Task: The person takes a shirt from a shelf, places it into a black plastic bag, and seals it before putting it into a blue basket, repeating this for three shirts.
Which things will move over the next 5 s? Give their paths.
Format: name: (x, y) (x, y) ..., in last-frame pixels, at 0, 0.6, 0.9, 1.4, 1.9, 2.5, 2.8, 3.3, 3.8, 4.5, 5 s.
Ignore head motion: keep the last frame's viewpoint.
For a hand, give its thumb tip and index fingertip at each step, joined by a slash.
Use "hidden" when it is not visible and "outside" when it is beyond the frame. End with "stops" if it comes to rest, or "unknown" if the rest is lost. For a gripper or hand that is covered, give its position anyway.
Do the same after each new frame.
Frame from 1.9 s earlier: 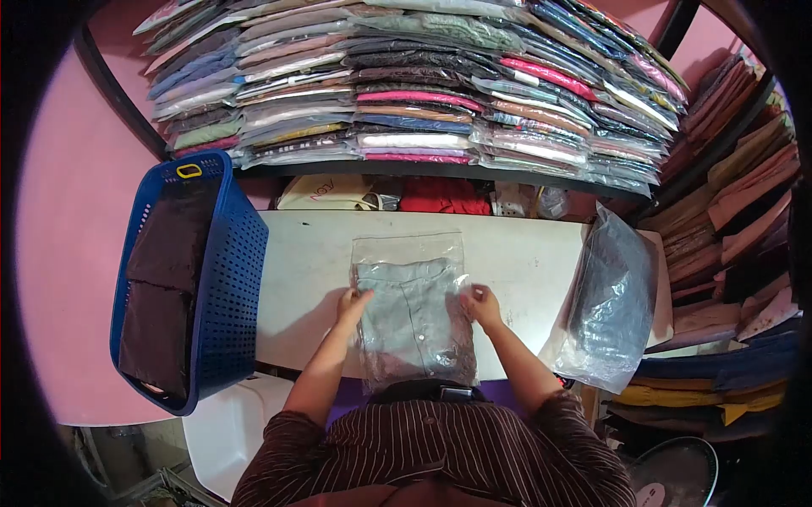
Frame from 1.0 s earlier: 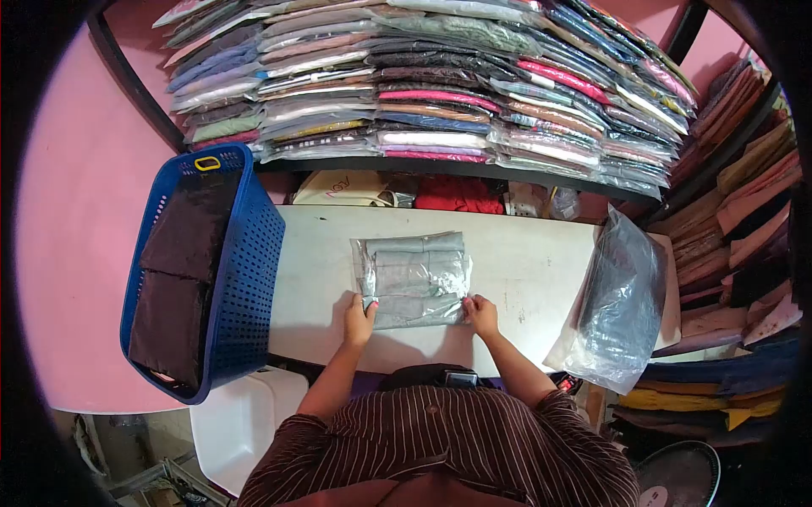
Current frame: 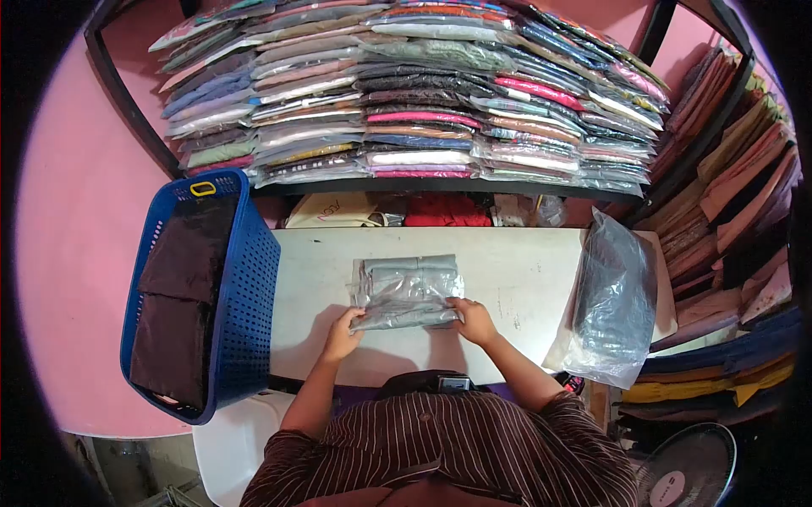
grey garment in clear plastic wrap: (407, 292) (372, 318) (372, 317) (377, 319) (399, 326) stops
black plastic mailer bag: hidden hidden hidden hidden hidden hidden hidden hidden hidden (682, 367) (662, 338)
left hand: (364, 331)/(362, 309) (321, 299)/(317, 302) (326, 312)/(311, 308) (337, 337)/(317, 339) (487, 338)/(467, 325) (490, 341)/(474, 325) (490, 342)/(475, 326) (492, 343)/(474, 327) (492, 343)/(474, 327) (512, 331)/(492, 316) (622, 356)/(608, 320)
right hand: (456, 322)/(448, 299) (455, 323)/(465, 304) (509, 371)/(509, 372) (586, 373)/(590, 375) (606, 333)/(621, 313) (603, 318)/(611, 310) (600, 318)/(606, 310) (605, 313)/(604, 310) (613, 334)/(618, 326) (667, 343)/(660, 343) (670, 270)/(666, 265)

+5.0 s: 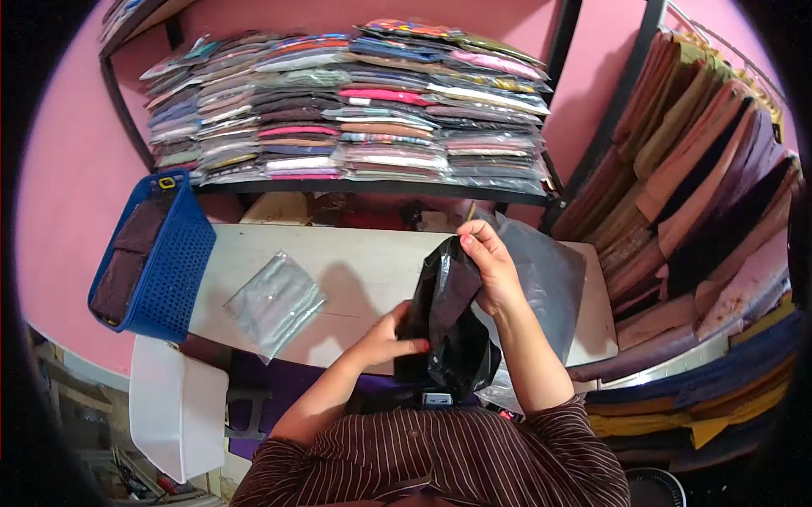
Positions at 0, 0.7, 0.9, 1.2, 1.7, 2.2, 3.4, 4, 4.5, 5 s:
grey garment in clear plastic wrap: (275, 303) (275, 303) (272, 277) (286, 292) (356, 303) (351, 300) (344, 292) (348, 286) (337, 307) (341, 307)
black plastic mailer bag: (447, 319) (244, 303) (242, 330) (227, 318) (240, 281) (242, 277) (249, 279) (262, 285) (268, 285) (271, 282)
left hand: (429, 346)/(426, 306) (258, 307)/(246, 290) (269, 336)/(250, 319) (247, 327)/(231, 313) (262, 296)/(247, 274) (307, 338)/(315, 313) (297, 303)/(288, 295) (290, 298)/(293, 299) (293, 296)/(295, 290) (303, 297)/(305, 286)
right hand: (463, 235)/(463, 232) (306, 289)/(307, 282) (299, 299)/(303, 287) (294, 298)/(313, 285) (378, 324)/(399, 322) (363, 288)/(370, 260) (368, 313)/(352, 274) (367, 307)/(364, 270) (363, 323)/(346, 291) (363, 320)/(343, 290)

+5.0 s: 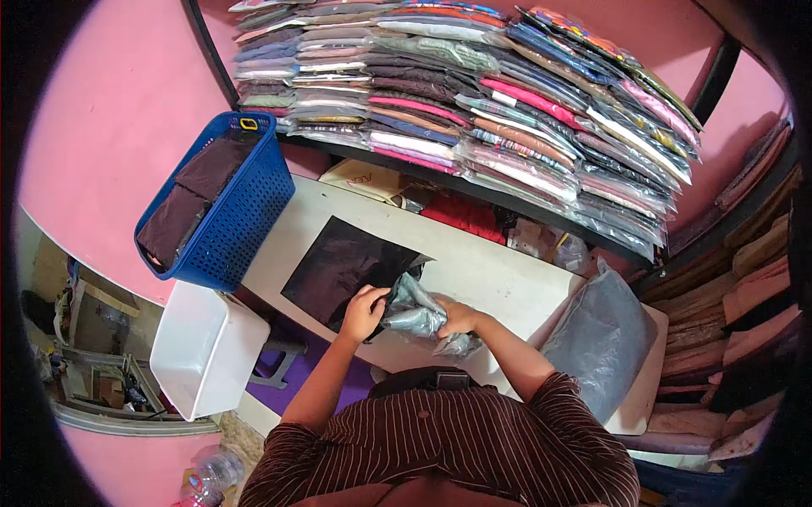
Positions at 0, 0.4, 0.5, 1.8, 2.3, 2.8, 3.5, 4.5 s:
black plastic mailer bag: (350, 276) (359, 278) (359, 279) (371, 287) (385, 293) stops
left hand: (382, 301)/(388, 289) (394, 308)/(399, 297) (393, 309)/(400, 298) (422, 339)/(440, 329) (396, 342)/(397, 322) (394, 353)/(377, 324) (395, 353)/(377, 323) (411, 347)/(383, 319)
right hand: (438, 337)/(425, 297) (440, 335)/(430, 296) (440, 332)/(435, 295) (408, 327)/(410, 301) (420, 323)/(422, 296) (439, 350)/(443, 329) (439, 350)/(444, 331) (449, 324)/(452, 301)

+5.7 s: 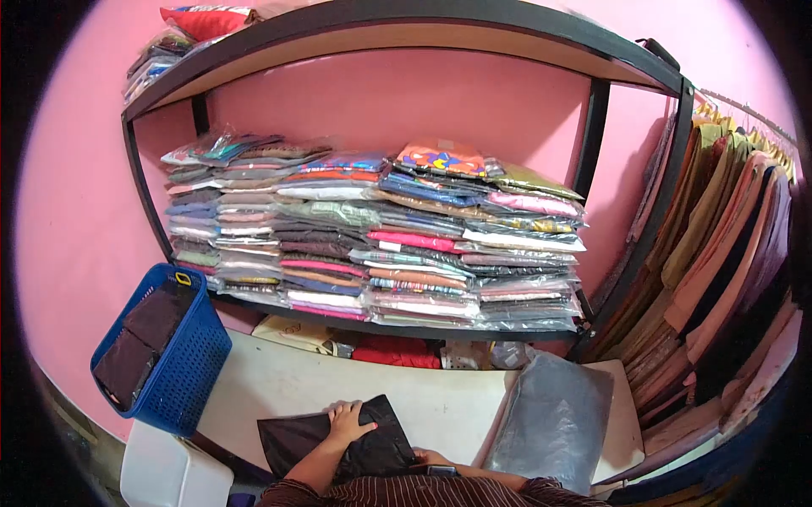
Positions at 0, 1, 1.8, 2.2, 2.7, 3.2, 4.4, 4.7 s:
black plastic mailer bag: (340, 444) (356, 439) (395, 405) (387, 387) (395, 433) (395, 422) stops
left hand: (376, 425)/(358, 401) (350, 412)/(347, 403) (329, 375)/(315, 384) (325, 406)/(317, 392) (376, 454)/(359, 430) (385, 473)/(365, 445) (374, 473)/(358, 449) (374, 472)/(359, 449)
right hand: (409, 469)/(397, 455) (422, 422)/(424, 416) (444, 347)/(448, 340) (458, 387)/(461, 379) (429, 453)/(429, 433) (430, 469)/(425, 444) unknown

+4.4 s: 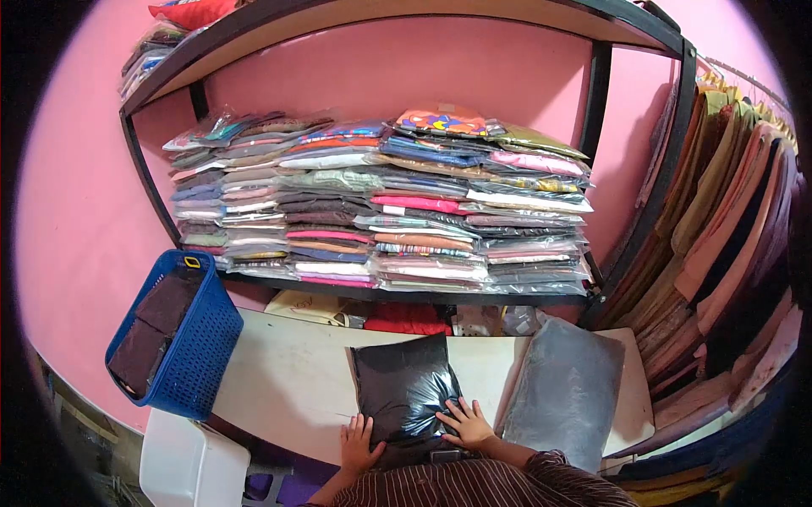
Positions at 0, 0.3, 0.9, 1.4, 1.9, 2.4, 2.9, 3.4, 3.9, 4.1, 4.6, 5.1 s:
left hand: (386, 444)/(370, 420) (385, 443)/(370, 419) (386, 444)/(369, 419) (385, 443)/(370, 419) (388, 446)/(369, 420) (391, 456)/(369, 419) (388, 447)/(369, 423) (401, 408)/(384, 384) (396, 376)/(386, 354) (390, 375)/(372, 353) (373, 365)/(351, 350) (368, 389)/(349, 373)

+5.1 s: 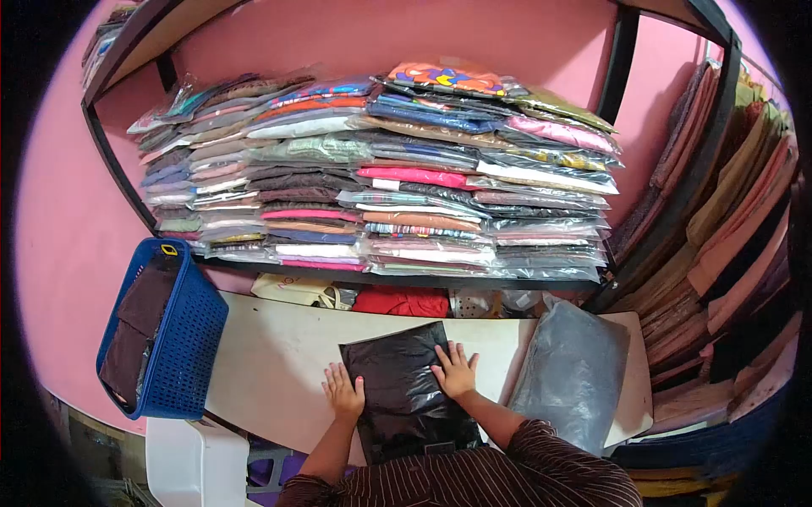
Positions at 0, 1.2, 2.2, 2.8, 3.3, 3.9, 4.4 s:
left hand: (363, 381)/(341, 365) (364, 468)/(369, 447) (357, 439)/(362, 438) (357, 426)/(355, 422) (365, 425)/(354, 415) (389, 441)/(396, 420) (369, 433)/(373, 415)
right hand: (432, 368)/(439, 346) (476, 422)/(462, 417) (469, 407)/(467, 406) (460, 405)/(465, 407) (462, 399)/(467, 393) (454, 385)/(450, 359) (446, 424)/(434, 407)

